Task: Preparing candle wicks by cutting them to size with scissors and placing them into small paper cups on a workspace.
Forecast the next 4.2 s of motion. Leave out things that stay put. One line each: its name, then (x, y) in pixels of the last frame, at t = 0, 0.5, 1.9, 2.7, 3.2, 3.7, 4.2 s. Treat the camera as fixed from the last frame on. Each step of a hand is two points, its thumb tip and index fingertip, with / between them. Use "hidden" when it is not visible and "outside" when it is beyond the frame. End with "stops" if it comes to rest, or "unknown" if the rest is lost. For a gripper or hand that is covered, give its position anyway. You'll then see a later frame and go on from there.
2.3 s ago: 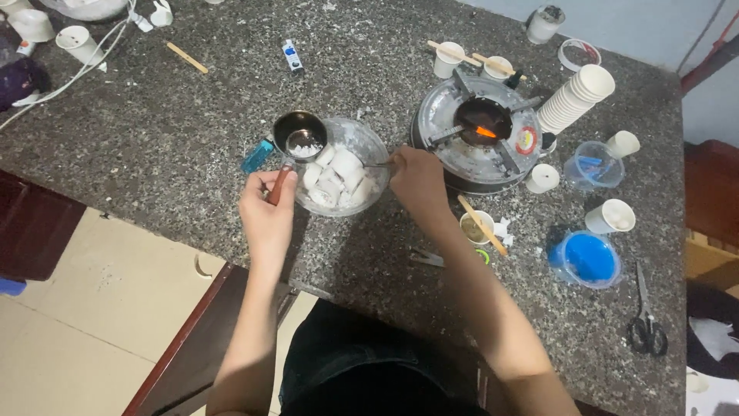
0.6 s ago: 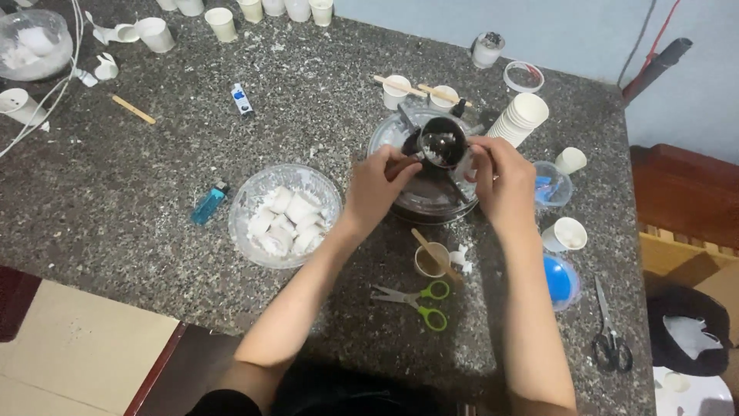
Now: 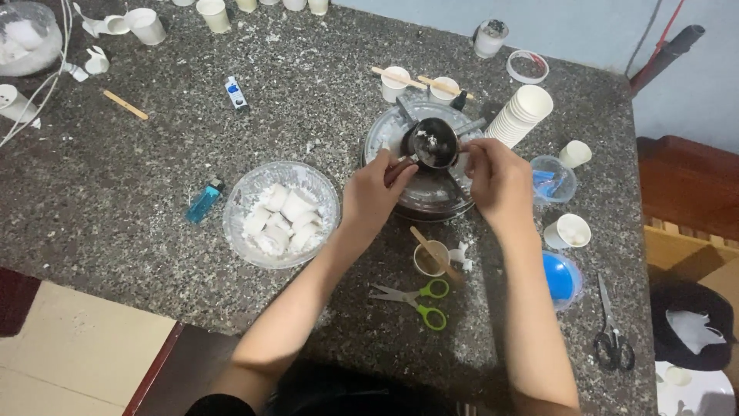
small metal pot with wooden handle: (432, 143) (430, 137) (256, 187) (334, 130) stops
metal spoon: (458, 147) (454, 140) (226, 203) (306, 125) stops
left hand: (413, 170)/(395, 172) (410, 164)/(393, 172) (227, 218)/(220, 205) (289, 131)/(296, 123) (266, 128)/(255, 131) (392, 180)/(400, 146) (387, 180)/(400, 144)
right hand: (478, 149)/(462, 151) (492, 140)/(483, 128) (572, 139)/(546, 119) (634, 164)/(593, 153) (521, 185)/(516, 175) (510, 175)/(504, 172) (506, 172)/(502, 169)

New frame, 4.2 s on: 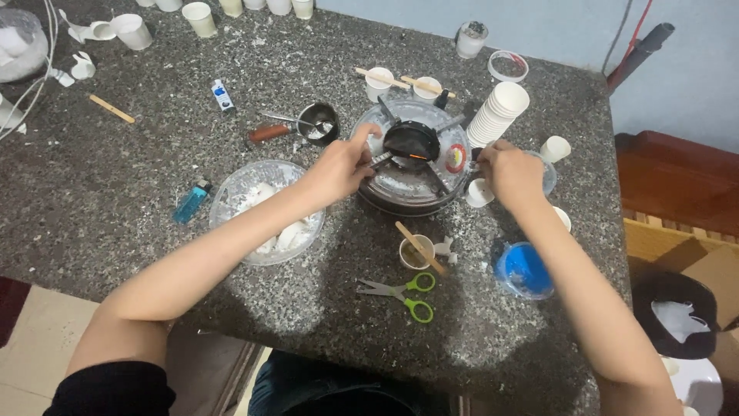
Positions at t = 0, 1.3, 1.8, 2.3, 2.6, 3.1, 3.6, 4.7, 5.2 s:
left hand: (369, 176)/(380, 140) (368, 171)/(383, 145) (367, 169)/(374, 151) (366, 168)/(370, 157) stops
right hand: (486, 167)/(483, 163) (488, 173)/(482, 167) (485, 178)/(479, 159) (482, 178)/(477, 135) (485, 182)/(474, 125) (478, 185)/(471, 130) (478, 189)/(471, 132) (483, 180)/(481, 159) (481, 175)/(479, 167)

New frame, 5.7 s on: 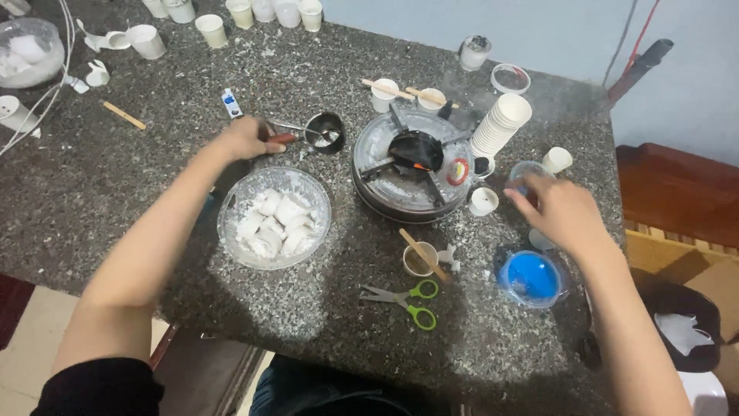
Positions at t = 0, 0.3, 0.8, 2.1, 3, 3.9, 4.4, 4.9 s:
small metal pot with wooden handle: (323, 132) (330, 124) (422, 139) (421, 136) (422, 146) (425, 150) (425, 149) (426, 142)
metal spoon: (298, 128) (345, 126) (440, 121) (428, 113) (421, 123) (426, 125) (427, 125) (424, 114)
left hand: (283, 149)/(273, 145) (280, 123)/(282, 123) (367, 130)/(378, 124) (362, 138)/(377, 130) (368, 144)/(380, 131) (366, 146)/(377, 145) (357, 143)/(374, 148) (364, 139)/(380, 130)
right hand: (508, 194)/(519, 189) (523, 201)/(530, 198) (538, 206)/(542, 200) (540, 212)/(544, 203) (546, 214)/(547, 205) (552, 212)/(553, 205) stops

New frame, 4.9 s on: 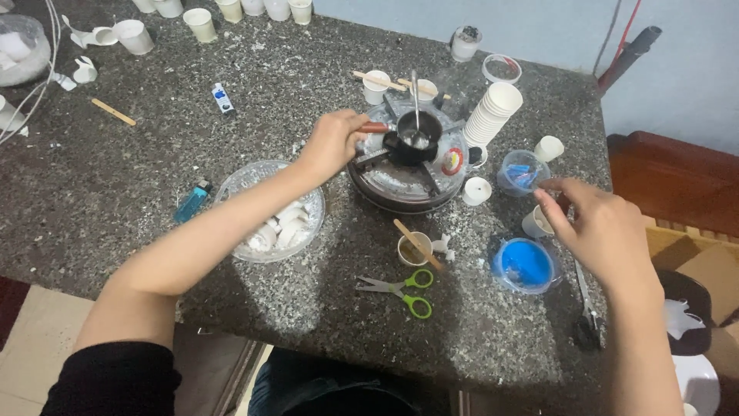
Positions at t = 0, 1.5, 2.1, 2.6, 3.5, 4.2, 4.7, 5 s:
small metal pot with wooden handle: (418, 132) (330, 121) stops
metal spoon: (416, 104) (318, 105) stops
clear bowl of wax chunks: (270, 213) (270, 213) (270, 213) (270, 213) (270, 213) (290, 222) (341, 257) (382, 262)
green-handled scissors: (397, 289) (397, 289) (397, 289) (397, 289) (397, 289) (397, 290) (474, 321) (537, 346)
paper cup with wooden stick across it: (415, 248) (415, 248) (413, 249) (502, 219) (582, 208) stops
left hand: (356, 130)/(372, 121) (281, 139)/(282, 123) (171, 227)/(164, 180) (143, 228)/(145, 202) (217, 236)/(198, 211) (261, 258)/(232, 230) (311, 287)/(297, 253) (363, 293)/(298, 263)
right hand: (539, 200)/(545, 192) (517, 228)/(520, 216) (397, 264)/(426, 208) (482, 240)/(531, 167) (566, 216)/(615, 174) (420, 318)/(416, 292) (485, 346)/(492, 339) (531, 364)/(523, 355)

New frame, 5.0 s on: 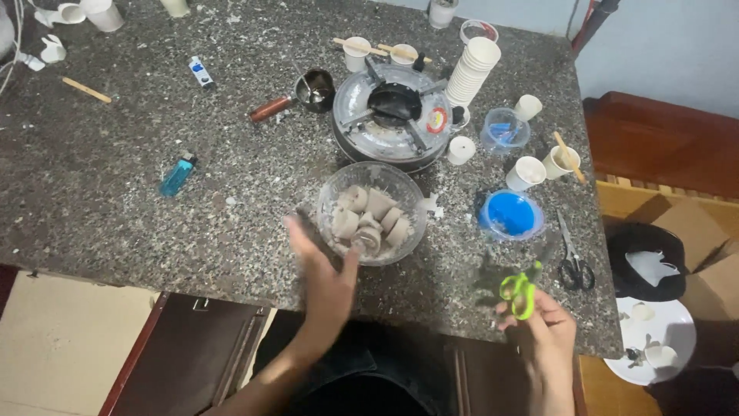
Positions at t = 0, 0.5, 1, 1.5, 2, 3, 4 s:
green-handled scissors: (523, 283) (544, 293) (550, 293) (554, 285) (567, 289) (383, 271) (403, 252)
white wax scrap: (431, 205) hidden hidden hidden hidden (375, 224) hidden
left hand: (356, 245)/(290, 221) (431, 193)/(446, 202) (448, 194)/(460, 196) (444, 209)/(454, 214) (441, 210)/(452, 219) (373, 224)/(364, 207) (358, 223)/(367, 220)
right hand: (519, 302)/(511, 296) (519, 313)/(515, 303) (525, 311)/(521, 306) (527, 303)/(519, 300) (537, 305)/(536, 292) (365, 285)/(373, 303) (397, 266)/(408, 252)

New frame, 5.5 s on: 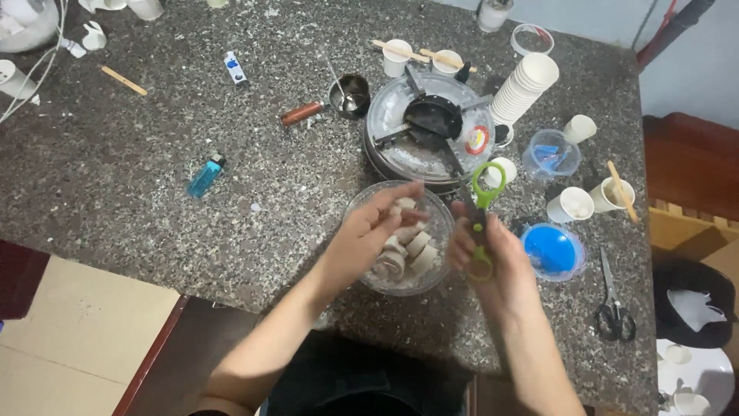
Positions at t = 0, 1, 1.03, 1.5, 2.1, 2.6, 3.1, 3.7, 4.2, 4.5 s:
green-handled scissors: (480, 220) (476, 227) (479, 229) (474, 230) (453, 224) (440, 228) (454, 220) (472, 214) (471, 215) (416, 247)
left hand: (401, 216)/(425, 184) (398, 219)/(398, 196) (398, 219)/(398, 196) (393, 210)/(426, 212) (430, 233)/(432, 231) (397, 225)/(434, 179) (423, 230)/(428, 204) (369, 248)/(371, 227) (404, 235)/(413, 217) (393, 214)/(395, 201)
right hand: (492, 220)/(453, 208) (484, 220)/(443, 219) (484, 221)/(445, 222) (476, 228)/(458, 230) (433, 230)/(421, 202) (445, 239)/(434, 209) (458, 233)/(461, 199) (474, 227)/(478, 199) (470, 229)/(470, 201) (421, 262)/(434, 210)

